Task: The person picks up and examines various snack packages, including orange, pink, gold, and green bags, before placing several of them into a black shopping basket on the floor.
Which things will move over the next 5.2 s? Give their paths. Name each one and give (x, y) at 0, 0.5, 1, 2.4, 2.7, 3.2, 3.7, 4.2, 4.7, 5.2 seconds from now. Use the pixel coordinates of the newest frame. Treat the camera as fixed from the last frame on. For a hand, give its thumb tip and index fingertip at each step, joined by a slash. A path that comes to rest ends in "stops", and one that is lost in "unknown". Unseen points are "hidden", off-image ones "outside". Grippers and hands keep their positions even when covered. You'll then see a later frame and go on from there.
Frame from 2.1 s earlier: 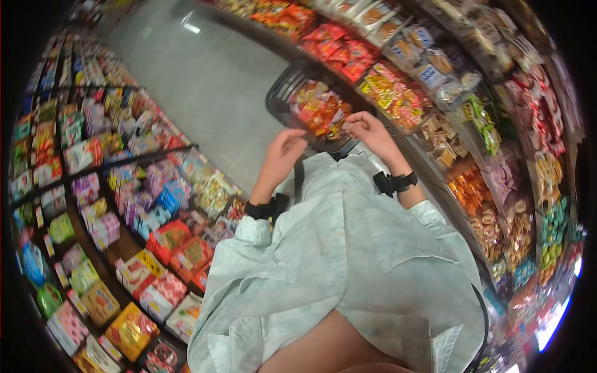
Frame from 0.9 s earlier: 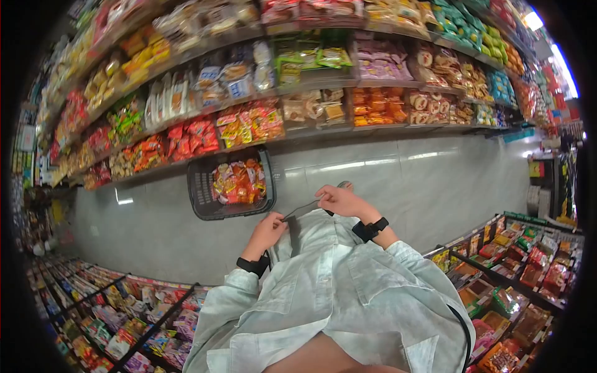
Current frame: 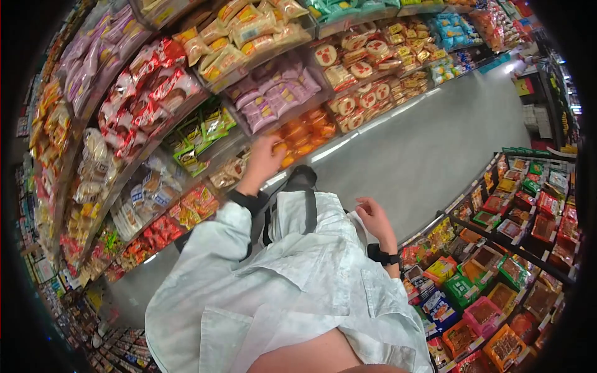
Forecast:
purple snack packet: hidden hidden (272, 87) (237, 300) (214, 292) (169, 289) hidden hidden hidden hidden
left hand: (283, 150)/(278, 141) (248, 82)/(242, 76) (272, 101)/(264, 88) (237, 307)/(225, 303) (225, 301)/(206, 295) (182, 316)/(175, 325) (194, 289)/(188, 280) (226, 310)/(223, 305) (229, 288)/(226, 281) (256, 265)/(252, 256)
right hand: (357, 210)/(359, 202) (362, 174)/(361, 169) (365, 137)/(362, 129) (250, 292)/(238, 292) (206, 281)/(206, 278) (164, 261)/(174, 256) (183, 267)/(189, 265) (235, 302)/(234, 302) (259, 296)/(257, 294) (303, 272)/(301, 267)

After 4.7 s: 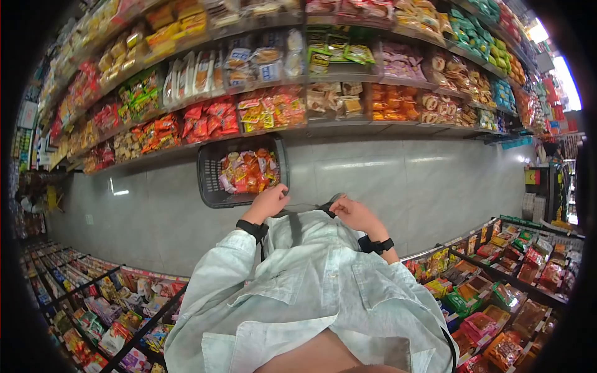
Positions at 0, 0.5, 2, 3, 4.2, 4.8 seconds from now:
gold and orange snack packet: hidden hidden (431, 25) (451, 79) (227, 162) hidden
left hand: (288, 198)/(285, 191) (347, 175)/(342, 167) (372, 46)/(370, 44) (445, 91)/(441, 67) (204, 214)/(194, 218) (274, 163)/(264, 155)
right hand: (337, 211)/(333, 210) (389, 198)/(387, 194) (440, 33)/(441, 28) (452, 81)/(447, 82) (261, 121)/(278, 123) (264, 156)/(261, 156)

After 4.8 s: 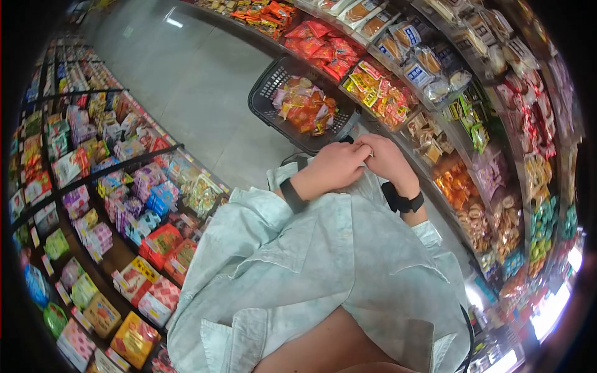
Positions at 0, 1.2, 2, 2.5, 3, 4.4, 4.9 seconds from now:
gold and orange snack packet: (540, 194) (540, 194) (540, 194) (540, 194) (540, 195) (477, 253) (416, 276)
left hand: (362, 167)/(362, 154) (407, 234)/(403, 230) (490, 226)/(491, 223) (509, 201)/(511, 196) (507, 203)/(508, 197) (471, 256)/(486, 250) (410, 289)/(418, 278)
right hand: (360, 151)/(356, 147) (400, 262)/(404, 255) (445, 255)/(446, 252) (517, 227)/(522, 223) (537, 212)/(541, 209) (480, 266)/(485, 262) (429, 268)/(428, 264)

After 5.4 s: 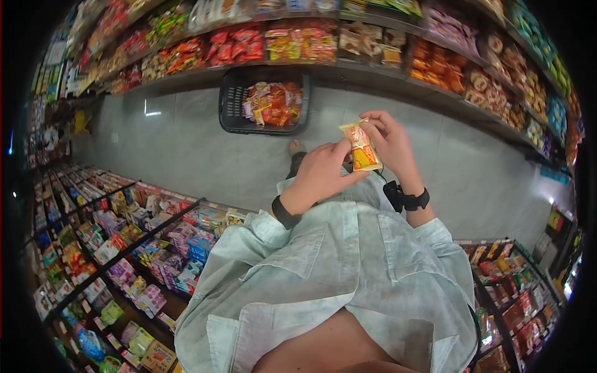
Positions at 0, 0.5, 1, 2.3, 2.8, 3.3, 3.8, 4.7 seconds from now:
gold and orange snack packet: (360, 146) (224, 113) hidden hidden hidden hidden hidden hidden
gold and orange snack packet: outside outside outside outside outside outside (511, 67) (394, 127)
left hand: (365, 174)/(348, 151) (164, 121)/(159, 124) (275, 170)/(274, 165) (491, 128)/(490, 128) outside outside (521, 75)/(509, 62) (400, 144)/(376, 117)
right hand: (364, 126)/(363, 119) (305, 127)/(313, 141) (299, 157)/(306, 159) (486, 145)/(485, 139) (506, 77)/(503, 73) (505, 50)/(502, 47) (509, 51)/(505, 47) (392, 112)/(385, 107)

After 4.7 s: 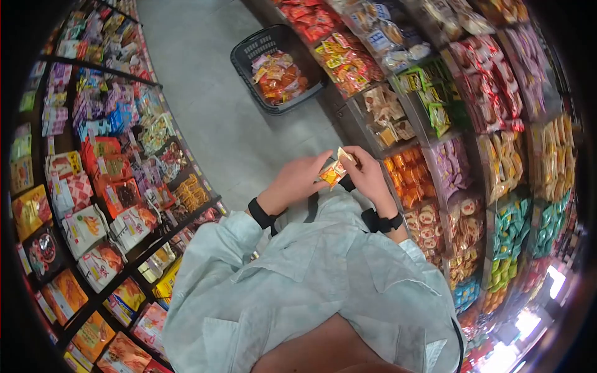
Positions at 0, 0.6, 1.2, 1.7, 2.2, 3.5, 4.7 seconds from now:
gold and orange snack packet: (335, 170) (290, 76) hidden hidden hidden hidden hidden
left hand: (327, 184)/(331, 150) (253, 67)/(239, 56) (294, 64)/(298, 58) (253, 86)/(259, 83) (324, 143)/(331, 141) (460, 197)/(460, 194) (435, 229)/(454, 209)
right hand: (345, 159)/(344, 152) (307, 58)/(310, 65) (311, 56)/(313, 60) (299, 125)/(305, 127) (338, 185)/(342, 184) (470, 232)/(471, 232) (448, 237)/(451, 235)

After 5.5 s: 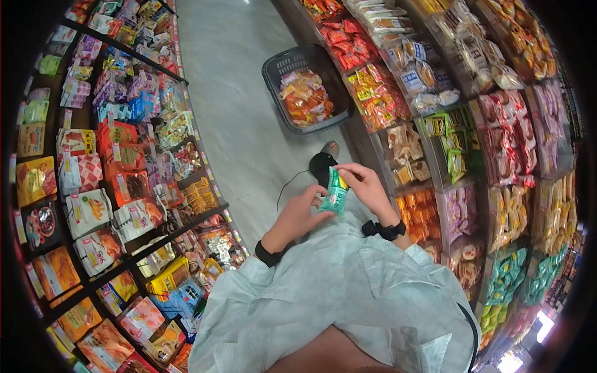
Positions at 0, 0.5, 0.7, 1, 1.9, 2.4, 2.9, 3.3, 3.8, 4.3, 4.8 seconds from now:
teal green snack packet: (335, 191) (314, 69) (308, 42) hidden hidden hidden hidden hidden hidden hidden hidden
teal green snack packet: hidden hidden hidden hidden hidden hidden hidden hidden (502, 288) (478, 294) (444, 277)
left hand: (333, 215)/(323, 195) (268, 72)/(259, 69) (258, 41)/(251, 39) (316, 107)/(321, 99) (322, 187)/(334, 186) (357, 272)/(361, 274) (435, 264)/(432, 267) (446, 250)/(443, 251) (488, 285)/(496, 280) (471, 295)/(489, 286) (435, 272)/(448, 265)
right hand: (341, 173)/(336, 169) (352, 76)/(348, 88) (376, 86)/(369, 98) (349, 96)/(350, 97) (320, 243)/(326, 238) (342, 292)/(346, 287) (404, 298)/(405, 296) (449, 292)/(453, 288) (496, 288)/(500, 287) (473, 303)/(478, 300) (446, 286)/(451, 279)

